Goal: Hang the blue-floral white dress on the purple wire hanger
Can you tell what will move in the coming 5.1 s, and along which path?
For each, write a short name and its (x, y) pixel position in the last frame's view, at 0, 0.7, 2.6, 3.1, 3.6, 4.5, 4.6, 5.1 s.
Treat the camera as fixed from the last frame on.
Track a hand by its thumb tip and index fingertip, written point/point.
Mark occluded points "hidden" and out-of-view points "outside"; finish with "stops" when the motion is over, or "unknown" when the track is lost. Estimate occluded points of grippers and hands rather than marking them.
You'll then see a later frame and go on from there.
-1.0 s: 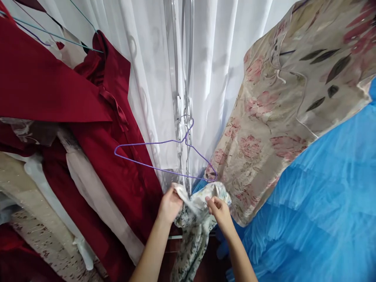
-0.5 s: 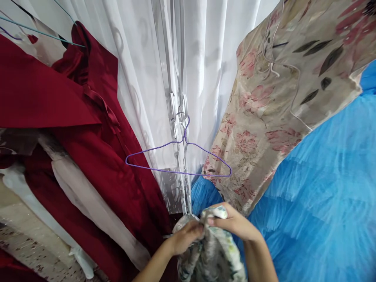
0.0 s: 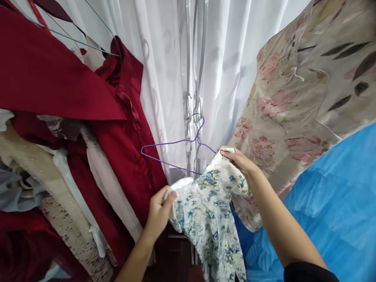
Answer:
blue-floral white dress: (211, 215) (185, 189) (184, 210) (181, 201) (194, 196) (189, 196) (184, 201) (178, 192)
purple wire hanger: (185, 154) (191, 150) hidden (191, 152) (187, 145) stops
left hand: (174, 191)/(174, 198) (157, 140)/(161, 135) unknown
right hand: (222, 152)/(223, 153) (218, 155)/(213, 156) (222, 225)/(210, 233) (187, 211)/(189, 217) (188, 222)/(192, 231) (194, 164)/(194, 170) (192, 164)/(195, 171) (183, 167)/(186, 174)

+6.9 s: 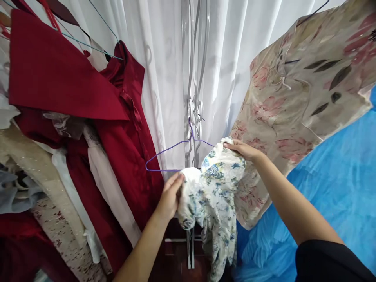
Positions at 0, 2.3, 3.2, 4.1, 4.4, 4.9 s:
blue-floral white dress: (214, 200) (195, 212) (191, 208) (207, 194) (203, 190) (194, 196)
purple wire hanger: (185, 154) (192, 154) (207, 148) stops
left hand: (184, 174)/(190, 176) (171, 200)/(173, 196) (187, 233)/(183, 220) (209, 223)/(211, 223) (202, 229)/(204, 228) (197, 146)/(199, 148)
right hand: (226, 146)/(227, 148) (238, 164)/(234, 170) (204, 212)/(205, 223) (215, 201)/(213, 216) (209, 150)/(206, 158) (204, 158)/(202, 168)

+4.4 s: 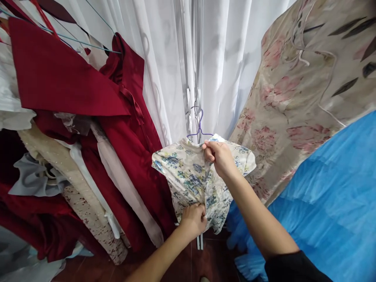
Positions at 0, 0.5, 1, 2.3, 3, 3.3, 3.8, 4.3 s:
blue-floral white dress: (201, 180) (190, 186) (198, 188) (196, 198) (193, 180) (204, 196) (197, 197) (190, 197)
purple wire hanger: (200, 136) (200, 136) (200, 136) (179, 145) (192, 138) (212, 155) (200, 146) (191, 140)
left hand: (202, 216)/(204, 215) (192, 138)/(195, 140) unknown
right hand: (204, 141)/(202, 150) (201, 149)/(199, 160) (205, 177)/(204, 188) (217, 142)/(217, 145) (230, 151)/(232, 159) (254, 187)/(239, 193) (238, 232)/(224, 231) (206, 206)/(202, 210)

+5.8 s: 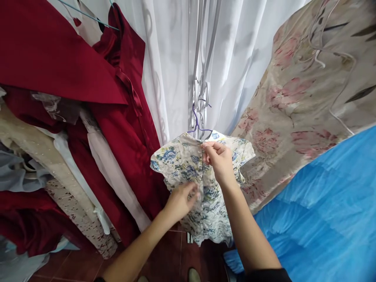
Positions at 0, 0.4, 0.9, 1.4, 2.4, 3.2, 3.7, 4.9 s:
blue-floral white dress: (203, 184) (192, 180) (196, 196) (229, 219) (192, 174) (193, 178) (190, 177) (203, 190)
purple wire hanger: (198, 132) (198, 132) (198, 132) (198, 132) (191, 132) (188, 133) (182, 130) (189, 124)
left hand: (196, 192)/(199, 188) (181, 131)/(184, 133) (177, 166)/(181, 170) (215, 213)/(209, 217) (150, 139)/(155, 139) (152, 139)/(156, 137) (145, 132)/(146, 130) (174, 129)/(175, 129)
right hand: (203, 143)/(202, 147) (197, 152)/(199, 159) (190, 185)/(192, 181) (242, 187)/(250, 193) (226, 145)/(222, 144) (220, 150)/(214, 150) (213, 151)/(207, 151) (216, 128)/(217, 135)

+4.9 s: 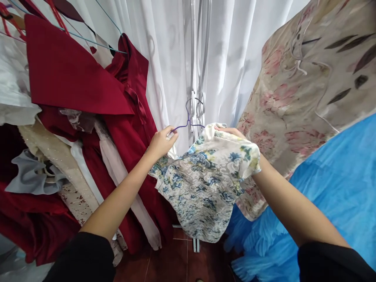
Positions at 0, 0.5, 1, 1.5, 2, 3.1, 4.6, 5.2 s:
blue-floral white dress: (203, 188) (160, 221) (201, 200) (201, 197) (194, 193) (200, 182) (201, 215) (223, 224)
purple wire hanger: (189, 129) (152, 165) (210, 135) (202, 146) stops
left hand: (175, 134)/(176, 134) (168, 133)/(173, 148) (153, 158)/(165, 158) (184, 208)/(181, 203) (184, 206)/(172, 198) (205, 216)/(209, 215) (187, 174)/(193, 180) unknown
right hand: (212, 131)/(213, 137) (201, 152)/(197, 146) (258, 151)/(255, 151) (227, 185)/(229, 188) (203, 194)/(204, 206) (210, 139)/(215, 146) (196, 201)/(195, 193) (243, 197)/(251, 196)

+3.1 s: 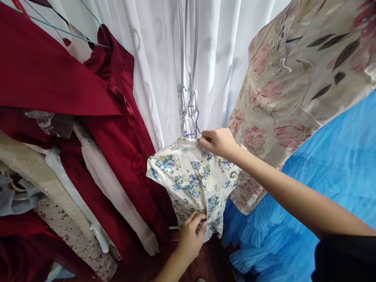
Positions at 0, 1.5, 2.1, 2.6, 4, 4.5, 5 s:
blue-floral white dress: (197, 184) (200, 218) (224, 227) (201, 209) (160, 238) (177, 205) (187, 186)
purple wire hanger: (194, 133) (194, 133) (194, 133) (183, 149) (156, 170) (175, 156) (190, 144)
left hand: (204, 218)/(208, 217) (184, 177)/(190, 182) unknown
right hand: (205, 139)/(210, 145) (194, 203)/(193, 196) (243, 196)/(250, 194) (216, 153)/(212, 147) (226, 207)/(211, 192) (218, 214)/(211, 217) (194, 194)/(195, 199)

